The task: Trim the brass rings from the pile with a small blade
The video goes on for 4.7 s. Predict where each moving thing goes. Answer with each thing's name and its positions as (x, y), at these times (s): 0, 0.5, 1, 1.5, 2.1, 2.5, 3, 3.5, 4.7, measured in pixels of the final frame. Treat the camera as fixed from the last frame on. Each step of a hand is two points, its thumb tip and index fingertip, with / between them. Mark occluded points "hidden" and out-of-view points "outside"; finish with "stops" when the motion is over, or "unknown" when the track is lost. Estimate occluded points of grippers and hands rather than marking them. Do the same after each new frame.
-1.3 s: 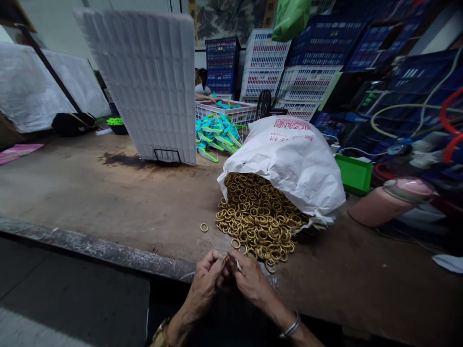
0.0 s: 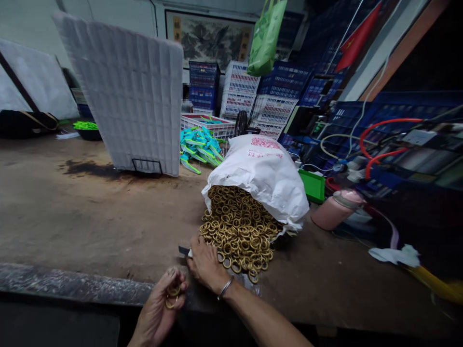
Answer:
small blade with white-wrapped handle: (187, 252) (230, 268) (241, 285) (242, 281) (223, 286) (215, 260) (220, 265) (231, 269) (221, 277)
bunch of brass rings: (172, 296) hidden hidden hidden hidden (197, 312) (198, 300) hidden hidden
brass ring: (199, 258) (218, 280) (226, 281) (233, 283) (222, 287) hidden hidden hidden hidden
brass ring: hidden hidden hidden hidden hidden hidden hidden (219, 280) (222, 289)
left hand: (178, 272)/(178, 275) (217, 283)/(218, 275) (226, 287)/(226, 290) (227, 281)/(225, 294) (220, 287)/(218, 301) (204, 281)/(207, 293) (206, 274)/(205, 278) (222, 279)/(222, 292) (219, 286)/(215, 301)
right hand: (192, 259)/(191, 248) (218, 277)/(218, 277) (229, 279)/(231, 289) (234, 277)/(230, 286) (235, 291)/(225, 282) (224, 266)/(221, 254) (226, 271)/(219, 262) (221, 270)/(221, 281) (230, 289)/(221, 281)

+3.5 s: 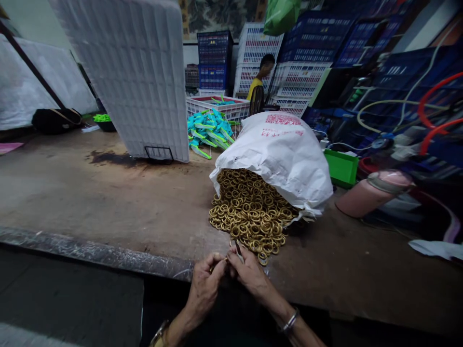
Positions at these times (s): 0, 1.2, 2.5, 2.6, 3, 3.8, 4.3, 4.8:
small blade with white-wrapped handle: (239, 251) (230, 257) (241, 240) (241, 240) (241, 240) (235, 244) (244, 239) (240, 245)
left hand: (228, 259)/(229, 271) (224, 265)/(221, 278) (226, 248)/(227, 241) (225, 245)/(225, 240) (225, 243)/(225, 250) (229, 243)/(224, 245) (232, 246)/(230, 249) (227, 245)/(226, 259)
right hand: (228, 250)/(229, 260) (238, 268)/(229, 260) (234, 238)/(235, 246) (233, 238)/(234, 246) (232, 238)/(233, 246) (229, 242)/(226, 249) stops

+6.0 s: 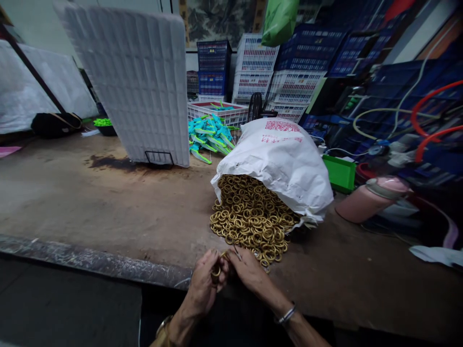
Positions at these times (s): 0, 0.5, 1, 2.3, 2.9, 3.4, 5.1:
small blade with white-wrapped handle: (237, 254) (241, 248) (239, 248) (237, 260) (227, 266) (231, 254) (245, 308)
bunch of brass rings: (216, 270) (214, 275) (215, 277) (216, 275) (212, 279) (207, 283) (222, 323)
left hand: (219, 249)/(223, 260) (222, 253)/(218, 263) (226, 256)/(224, 259) (226, 258)/(222, 259) (223, 258)/(213, 261) (215, 263)/(210, 265) (234, 305)/(229, 316)
right hand: (229, 251)/(227, 265) (229, 249)/(230, 252) (228, 249)/(229, 255) (237, 263)/(230, 261) (236, 269)/(229, 265) (225, 251)/(222, 259) (231, 302)/(241, 325)

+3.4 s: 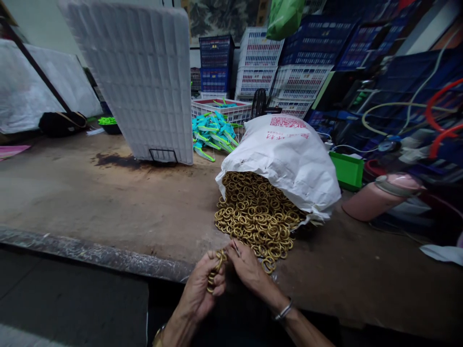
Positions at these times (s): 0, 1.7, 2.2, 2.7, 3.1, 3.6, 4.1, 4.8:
small blade with white-wrapped handle: (237, 250) (251, 303) (276, 274) (267, 268) (269, 277) (265, 272) (260, 270) (247, 283)
bunch of brass rings: (213, 278) (229, 316) (217, 315) hidden hidden hidden hidden hidden
brass ring: hidden (271, 267) (269, 268) (263, 275) (257, 282) (250, 277) (251, 281) (247, 273)
left hand: (221, 258)/(216, 261) (240, 300)/(235, 310) (222, 300)/(215, 320) (248, 335)/(249, 340) (249, 286)/(255, 273) (244, 280)/(251, 283) (250, 277)/(249, 288) (246, 277)/(241, 284)
right hand: (230, 246)/(227, 254) (237, 296)/(247, 319) (273, 277)/(269, 261) (274, 273)/(266, 262) (257, 276)/(258, 280) (250, 270)/(252, 278) (248, 269)/(250, 281) (257, 292)/(245, 281)

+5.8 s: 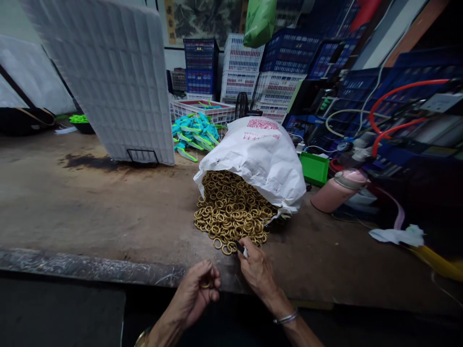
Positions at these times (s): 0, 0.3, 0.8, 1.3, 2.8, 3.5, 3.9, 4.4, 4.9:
small blade with white-wrapped handle: (242, 250) (236, 265) (234, 254) (229, 258) (238, 248) (232, 254) (230, 256) (223, 268) (220, 268)
brass ring: hidden hidden hidden hidden (226, 250) (217, 259) (216, 260) stops
left hand: (211, 261)/(214, 272) (221, 260)/(220, 258) (218, 261)/(216, 268) (216, 261)/(216, 275) (207, 260)/(207, 268) (217, 259)/(218, 268) (214, 257)/(214, 271) (211, 257)/(211, 268) (212, 258)/(210, 270)
right hand: (242, 251)/(237, 247) (226, 260)/(227, 269) (221, 253)/(223, 264) (217, 256)/(218, 264) (242, 251)/(237, 247) (220, 252)/(221, 263) (218, 255)/(218, 263) (225, 272)/(217, 272) (227, 276)/(216, 270)

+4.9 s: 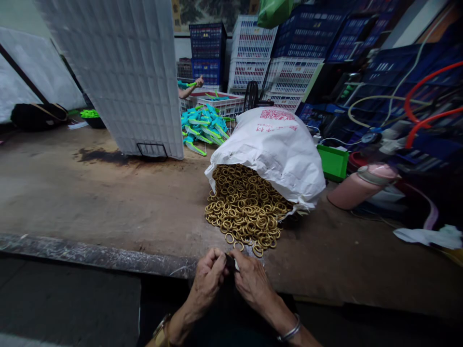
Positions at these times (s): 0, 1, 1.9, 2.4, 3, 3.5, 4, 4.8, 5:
small blade with white-wrapped handle: (233, 263) (240, 247) (240, 257) (240, 263) (234, 254) (228, 239) (231, 250) (236, 251) (237, 251)
brass ring: hidden hidden (227, 259) (228, 258) (229, 270) hidden hidden hidden hidden
brass ring: hidden (229, 238) (229, 238) (229, 238) (229, 238) (227, 245) (226, 252) (220, 256) (220, 258)
bunch of brass rings: hidden (209, 276) (214, 267) (214, 273) (214, 280) (207, 280) (207, 271) hidden hidden
left hand: (227, 253)/(224, 265) (213, 252)/(215, 262) (228, 261)/(231, 268) (226, 258)/(224, 266) (227, 269)/(224, 280) (215, 259)/(218, 259) (214, 251)/(214, 253) (223, 257)/(223, 269) (220, 255)/(221, 267)
right hand: (241, 271)/(229, 264) (245, 251)/(241, 246) unknown

